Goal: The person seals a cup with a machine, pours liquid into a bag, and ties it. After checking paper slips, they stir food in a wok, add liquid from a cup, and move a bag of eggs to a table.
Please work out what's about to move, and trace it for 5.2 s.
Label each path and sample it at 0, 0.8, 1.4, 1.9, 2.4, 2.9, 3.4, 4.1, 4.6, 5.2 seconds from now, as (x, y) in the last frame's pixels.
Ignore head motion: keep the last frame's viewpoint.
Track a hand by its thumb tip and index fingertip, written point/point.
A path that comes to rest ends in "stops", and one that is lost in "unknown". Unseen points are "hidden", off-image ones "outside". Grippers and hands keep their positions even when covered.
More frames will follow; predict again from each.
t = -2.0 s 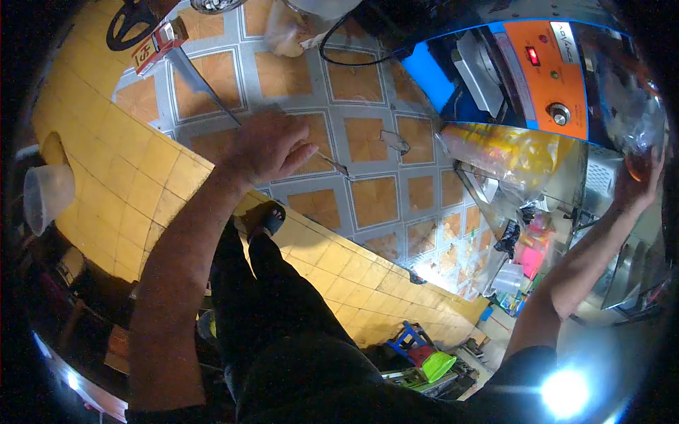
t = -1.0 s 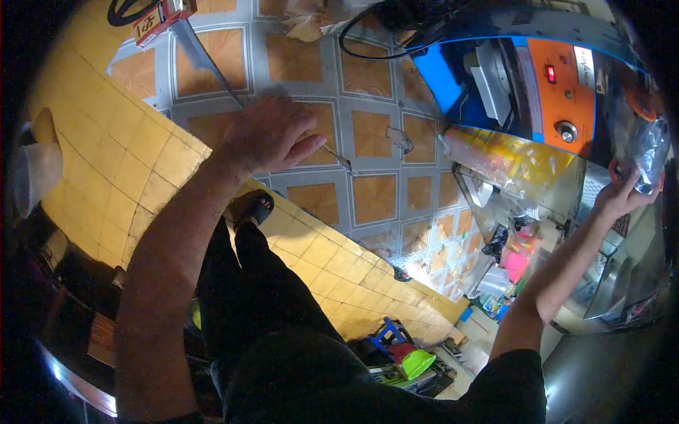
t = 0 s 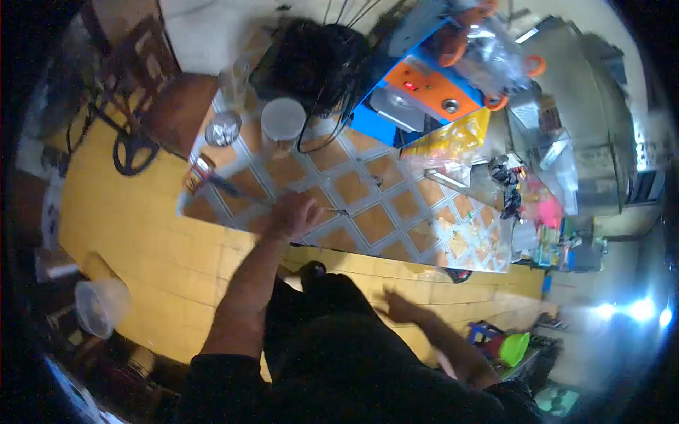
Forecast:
metal cup tray of the sealer: (397, 109) (393, 115) (415, 112) stops
sealer lever with black grip: hidden (492, 46) (492, 46) (515, 46) (499, 122) (477, 136) (485, 134) (487, 138) (491, 147) (501, 133)
left hand: (320, 208)/(310, 204) (287, 262)/(282, 259) (398, 66)/(394, 70) (446, 10)/(441, 4) (463, 37)/(461, 9) (458, 29)/(453, 4) (426, 3)/outside (435, 0)/(432, 1) (429, 5)/outside (428, 5)/outside
right hand: (376, 308)/(376, 290) (402, 118)/(395, 117) (557, 108)/(550, 105) (577, 36)/(567, 39) (587, 153)/(565, 142) (551, 182)/(533, 175) (546, 163)/(547, 148) (548, 163)/(545, 162) stops

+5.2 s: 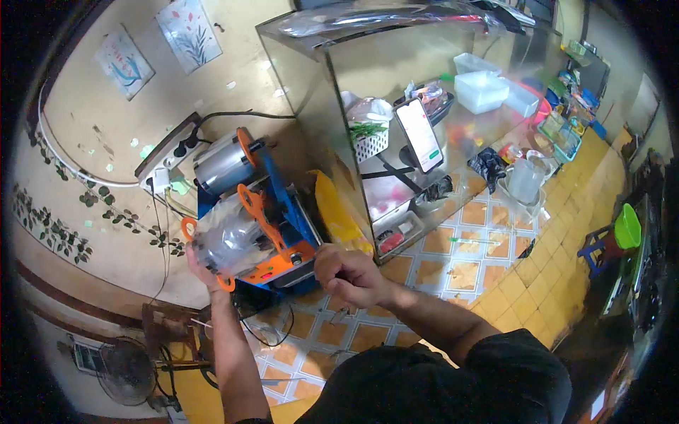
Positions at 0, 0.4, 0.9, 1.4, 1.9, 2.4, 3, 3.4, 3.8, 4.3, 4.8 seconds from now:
metal cup tray of the sealer: (294, 276) (294, 276) (294, 276) (297, 278) (304, 301) (304, 300) (298, 304) (305, 301) (304, 280) (298, 272) (298, 272)
sealer lever with black grip: (323, 252) (306, 198) (254, 106) stops
plastic cup of yellow drink: hidden hidden hidden hidden (301, 291) (299, 291) (304, 300) (411, 302) (427, 292) stops
left hand: (197, 250)/(194, 232) (198, 240)/(204, 242) (199, 241)/(202, 235) (198, 244)/(198, 238) (208, 250)/(202, 241) (283, 302)/(298, 295) (279, 299)/(298, 296) (295, 332)/(315, 327) (300, 293)/(301, 283) (329, 306)/(330, 300) (414, 259)/(403, 247)
right hand: (330, 281)/(330, 281) (283, 189)/(291, 213) (279, 188)/(280, 179) (297, 275)/(295, 279) (321, 326)/(319, 331) (314, 314)/(311, 305) (305, 310)/(306, 281) (401, 312)/(408, 286) (420, 275)/(422, 257) (376, 218)/(373, 209) (398, 213)/(400, 210)

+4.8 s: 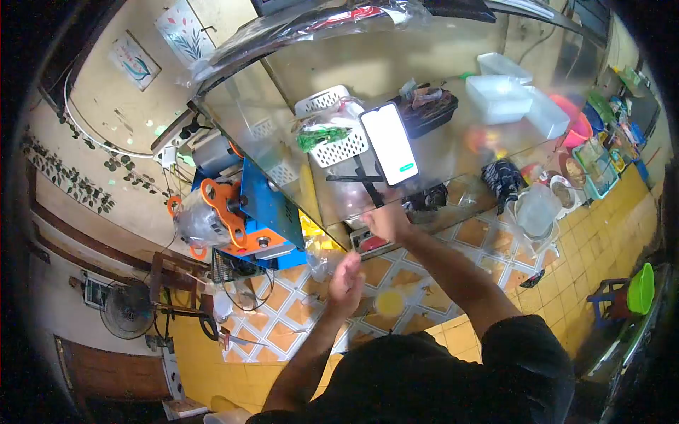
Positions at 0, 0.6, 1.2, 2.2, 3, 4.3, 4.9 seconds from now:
plastic cup of yellow drink: (389, 303) (389, 303) (389, 303) (388, 301) (371, 316) (374, 323) (338, 345)
clear plastic bag: (364, 219) (400, 281) (339, 369) (338, 325) (367, 322) (372, 322) (332, 345)
left hand: (362, 271)/(357, 256) (360, 287)/(367, 291) (331, 368)/(326, 368) (332, 321)/(333, 315) (361, 316)/(372, 308) (357, 328)/(357, 328) (320, 343)/(318, 343)
right hand: (368, 220)/(372, 217) (455, 256)/(452, 265) (348, 366)/(353, 360) (392, 314)/(375, 293) (374, 326)/(361, 300) (311, 256)/(317, 250) (317, 250)/(325, 247)

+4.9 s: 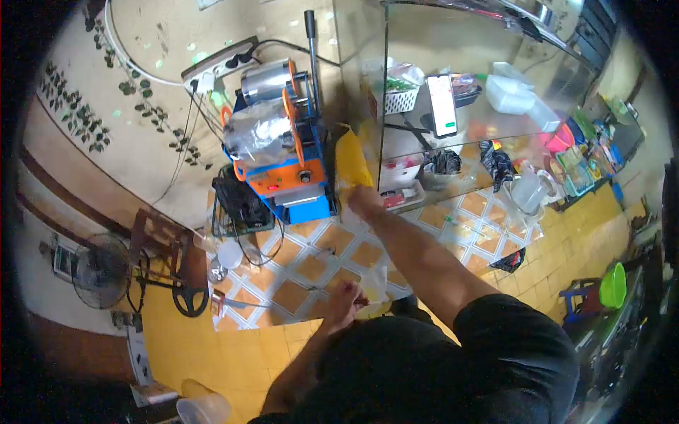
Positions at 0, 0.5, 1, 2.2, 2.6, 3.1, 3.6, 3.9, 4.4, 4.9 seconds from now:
plastic cup of yellow drink: (371, 290) (350, 288) (348, 293) hidden hidden hidden outside outside outside outside
clear plastic bag: (372, 285) (352, 284) (351, 289) (334, 278) (343, 289) (332, 317) outside outside outside outside
left hand: (359, 283)/(356, 285) (334, 287)/(336, 290) (332, 293)/(332, 294) (329, 289)/(329, 287) (331, 290)/(330, 289) (316, 334)/(322, 329) outside outside outside (451, 389)/(448, 388)
right hand: (352, 194)/(357, 194) (350, 193)/(356, 193) (352, 186)/(353, 191) (333, 271)/(329, 266) (345, 277)/(329, 264) (325, 329)/(311, 321) outside outside outside unknown

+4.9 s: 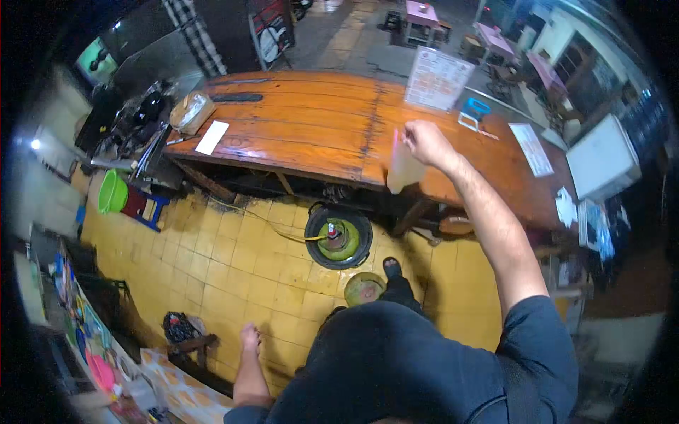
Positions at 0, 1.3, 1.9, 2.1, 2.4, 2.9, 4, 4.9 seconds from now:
plastic cup of yellow drink: (400, 177) (376, 88) stops
clear plastic bag: (403, 165) (377, 77) stops
pink drinking straw: (396, 148) (365, 66) stops
small white notepad: (212, 138) (212, 138) (212, 138) (212, 138) (212, 136) (176, 147) (176, 242) (239, 287)
left hand: (253, 321)/(256, 323) (299, 362)/(300, 361) (194, 331)/(199, 331) (206, 349)/(210, 352) (192, 331)/(195, 336) (148, 222)/(151, 221) (162, 221)/(177, 224) (220, 273)/(235, 266)
right hand: (409, 136)/(410, 137) (314, 201)/(324, 206) (226, 208)/(231, 206) (200, 168)/(203, 165) (205, 150)/(208, 145) (177, 147)/(177, 146) (175, 240)/(182, 227) (262, 313)/(263, 320)

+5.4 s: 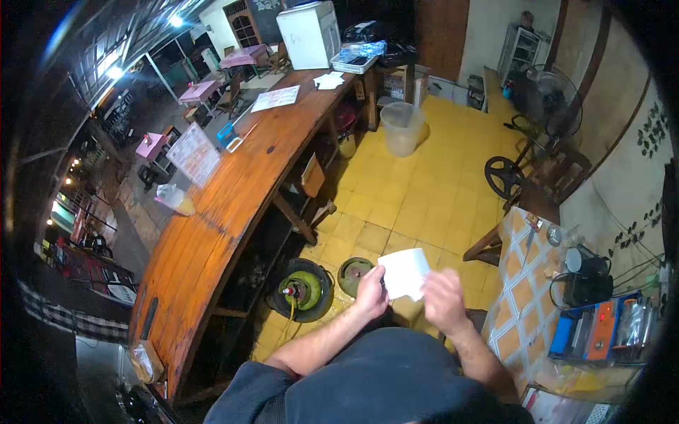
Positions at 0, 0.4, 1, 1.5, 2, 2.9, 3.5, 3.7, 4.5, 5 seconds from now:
small white notepad: (403, 273) (415, 180) (417, 105) (334, 97) (296, 87) (284, 85) (275, 100) (247, 100) (258, 111) (258, 111)
white paper slip: hidden (493, 234) (453, 131) (397, 101) (347, 55) (326, 69) (304, 62) hidden hidden hidden
left hand: (381, 262)/(394, 260) (397, 175)/(405, 178) (416, 108)/(416, 105) (328, 106)/(322, 107) (289, 97)/(284, 99) (284, 99)/(278, 104) (284, 123)/(274, 127) (362, 203)/(363, 204) (438, 202)/(438, 203) (454, 297)/(451, 300)
right hand: (431, 294)/(426, 289) (489, 204)/(490, 212) (428, 120)/(432, 122) (398, 101)/(392, 98) (348, 56)/(345, 58) (331, 68)/(327, 63) (275, 98)/(269, 100) (254, 100)/(252, 105) (310, 184)/(310, 186) (341, 200)/(338, 194)

